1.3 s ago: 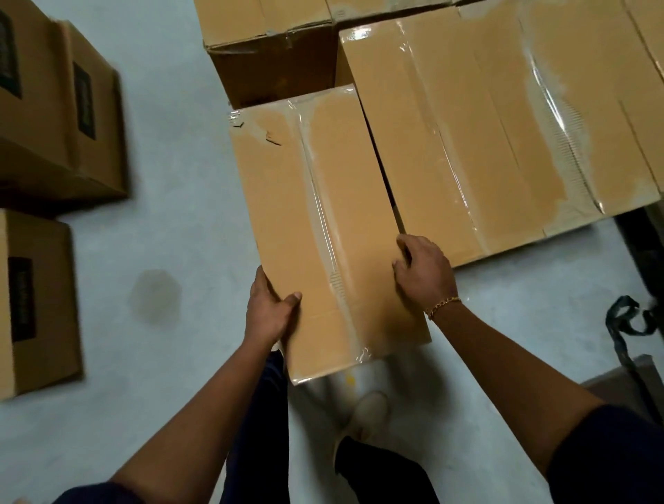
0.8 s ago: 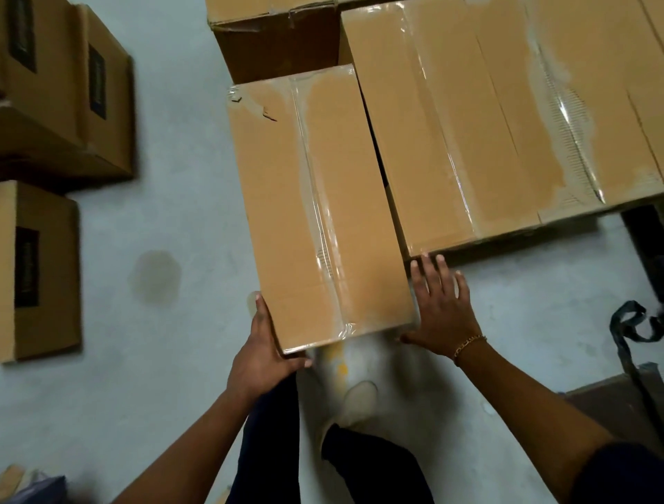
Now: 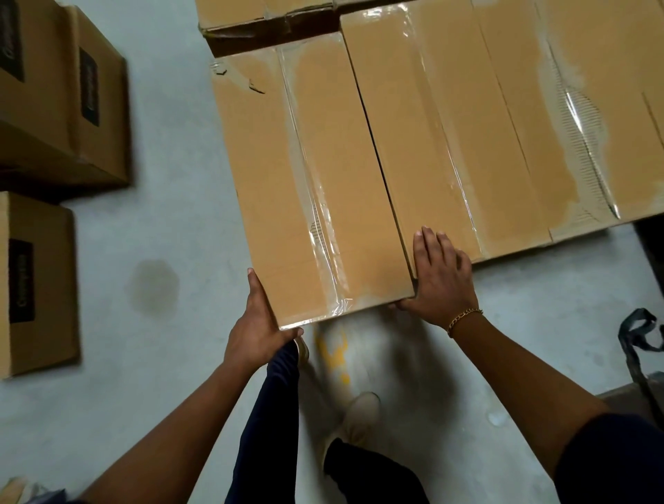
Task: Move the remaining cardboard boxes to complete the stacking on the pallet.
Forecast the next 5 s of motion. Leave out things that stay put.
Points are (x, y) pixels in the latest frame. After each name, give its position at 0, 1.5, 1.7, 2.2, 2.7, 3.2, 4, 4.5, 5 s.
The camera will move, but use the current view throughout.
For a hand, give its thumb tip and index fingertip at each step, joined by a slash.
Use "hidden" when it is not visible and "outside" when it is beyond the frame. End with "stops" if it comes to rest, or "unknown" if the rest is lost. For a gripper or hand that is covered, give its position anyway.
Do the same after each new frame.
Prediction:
brown cardboard box with clear tape and small corner tears: (309, 179) (305, 165) stops
left hand: (304, 328)/(253, 264) (269, 285)/(224, 233) (261, 298)/(211, 234) outside outside (376, 376)/(304, 244) (441, 280)/(393, 229) (421, 270)/(386, 236) (416, 269)/(384, 236)
right hand: (393, 308)/(422, 240) (456, 277)/(463, 230) (468, 303)/(485, 245) (459, 384)/(503, 226) (283, 374)/(349, 232) (585, 393)/(635, 304) (523, 252)/(555, 195) (516, 242)/(535, 207) (514, 243)/(533, 208)

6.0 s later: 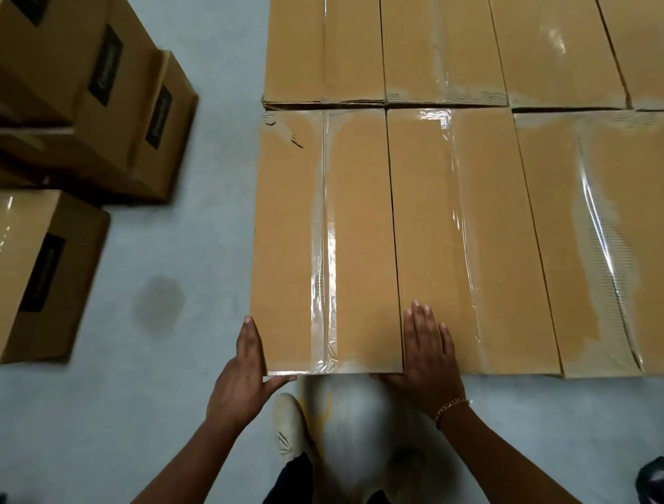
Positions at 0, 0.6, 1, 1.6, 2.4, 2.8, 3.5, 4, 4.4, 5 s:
brown cardboard box with yellowish tape: (36, 272) (36, 272) (36, 272) (36, 272) (36, 272) (36, 272) (36, 272) (36, 272) (36, 272) (72, 263)
left hand: (295, 376)/(249, 318) (293, 370)/(250, 314) (318, 377)/(286, 314) (319, 370)/(289, 319) (126, 387)/(118, 277) outside outside outside outside outside
right hand: (371, 366)/(409, 317) (374, 359)/(407, 318) (396, 378)/(431, 315) (395, 372)/(426, 311) (360, 359)/(422, 273) (122, 427)/(211, 276) outside outside outside outside/(25, 293)

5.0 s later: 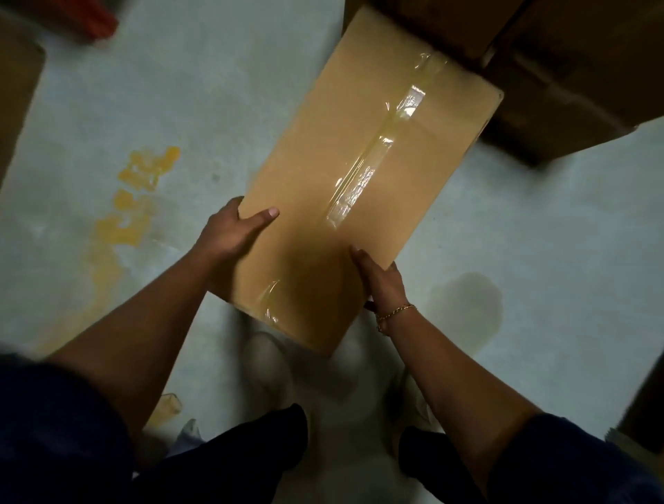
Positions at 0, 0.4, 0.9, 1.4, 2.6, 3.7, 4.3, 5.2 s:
brown cardboard box with yellowish tape: (353, 182) (383, 227) outside hidden hidden outside outside outside
left hand: (275, 208)/(248, 200) (276, 259)/(255, 243) unknown
right hand: (352, 247)/(368, 252) (395, 325)/(408, 320) unknown

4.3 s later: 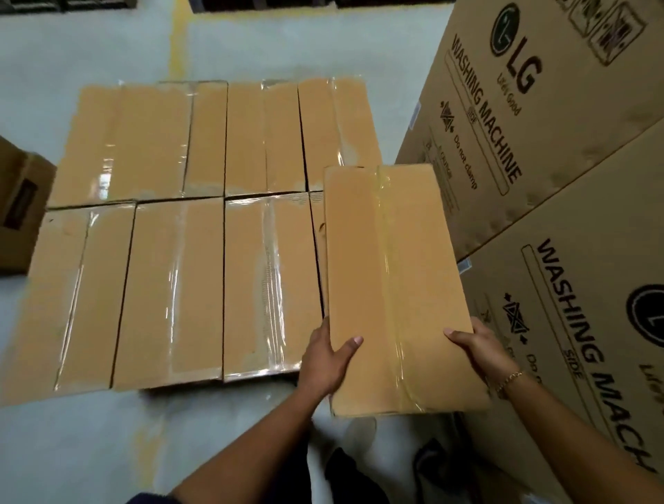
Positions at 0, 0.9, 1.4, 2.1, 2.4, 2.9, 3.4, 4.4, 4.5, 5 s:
brown cardboard box with yellowish tape: (394, 283) (379, 259) (371, 241) (363, 230) (362, 225) (367, 237) (368, 240) (373, 243) stops
left hand: (360, 336)/(331, 315) (351, 298)/(324, 275) (344, 281)/(315, 263) (361, 337)/(324, 323) (356, 331)/(333, 317) (363, 348)/(338, 333) (363, 353)/(346, 337) (366, 372)/(328, 326) (364, 370)/(325, 327) (245, 367)/(214, 335)
right hand: (446, 333)/(449, 325) (426, 292)/(428, 279) (417, 274)/(421, 261) (443, 312)/(441, 304) (445, 305)/(441, 292) (451, 321)/(449, 307) (452, 325)/(448, 311) (444, 349)/(456, 312) (445, 343)/(460, 306) (343, 345)/(350, 297)

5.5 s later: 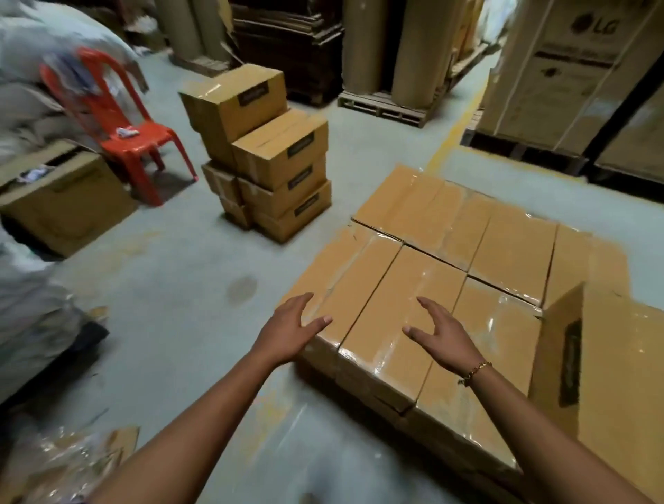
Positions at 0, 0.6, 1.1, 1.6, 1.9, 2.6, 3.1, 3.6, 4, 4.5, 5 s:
brown cardboard box with clear tape and torn seam: (234, 96) (234, 96) (234, 96) (234, 96) (234, 96) (234, 96) (232, 97) (235, 92) (250, 87) (253, 136) (263, 202)
left hand: (329, 314)/(312, 290) (189, 223)/(179, 215) (172, 154)/(166, 152) (164, 107)/(164, 110) (182, 91)/(182, 93) (192, 74)/(192, 77) (198, 83)/(194, 89) (196, 79)/(197, 83) (202, 67)/(209, 77) (209, 107)/(222, 114) (231, 160)/(247, 169)
right hand: (404, 327)/(418, 297) (267, 218)/(279, 200) (236, 159)/(248, 150) (207, 123)/(220, 118) (213, 106)/(226, 104) (215, 85)/(228, 91) (216, 91)/(232, 100) (216, 86)/(236, 96) (215, 79)/(234, 89) (195, 128)/(208, 137) (200, 191)/(206, 206)

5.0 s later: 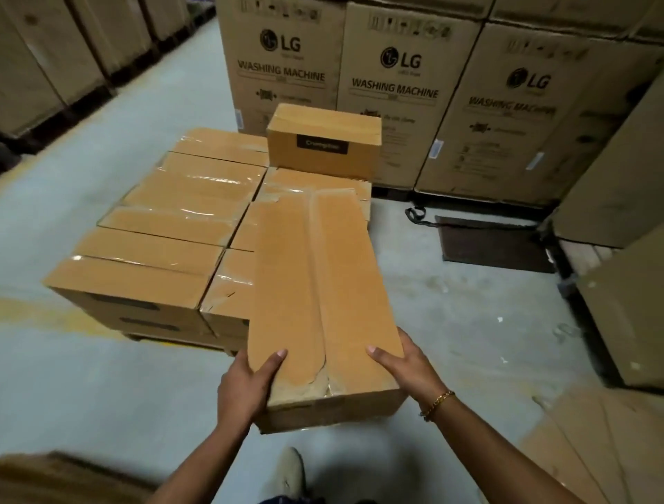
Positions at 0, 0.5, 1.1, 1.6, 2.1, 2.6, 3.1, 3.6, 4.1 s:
brown cardboard box with clear tape and torn seam: (320, 293) (392, 223) (373, 180) (348, 165) (350, 160) (348, 170) (348, 168) (333, 164) (324, 162)
left hand: (282, 347)/(264, 347) (381, 242)/(358, 250) (386, 191)/(355, 209) (370, 166)/(347, 189) (387, 152)/(371, 179) (393, 167)/(377, 184) (412, 171)/(379, 180) (396, 173)/(364, 177) (387, 173)/(354, 178)
right hand: (369, 345)/(382, 325) (439, 251)/(446, 243) (424, 178)/(421, 173) (393, 151)/(387, 151) (392, 140)/(382, 141) (396, 154)/(383, 152) (414, 161)/(385, 149) (398, 156)/(371, 141) (387, 153)/(363, 138)

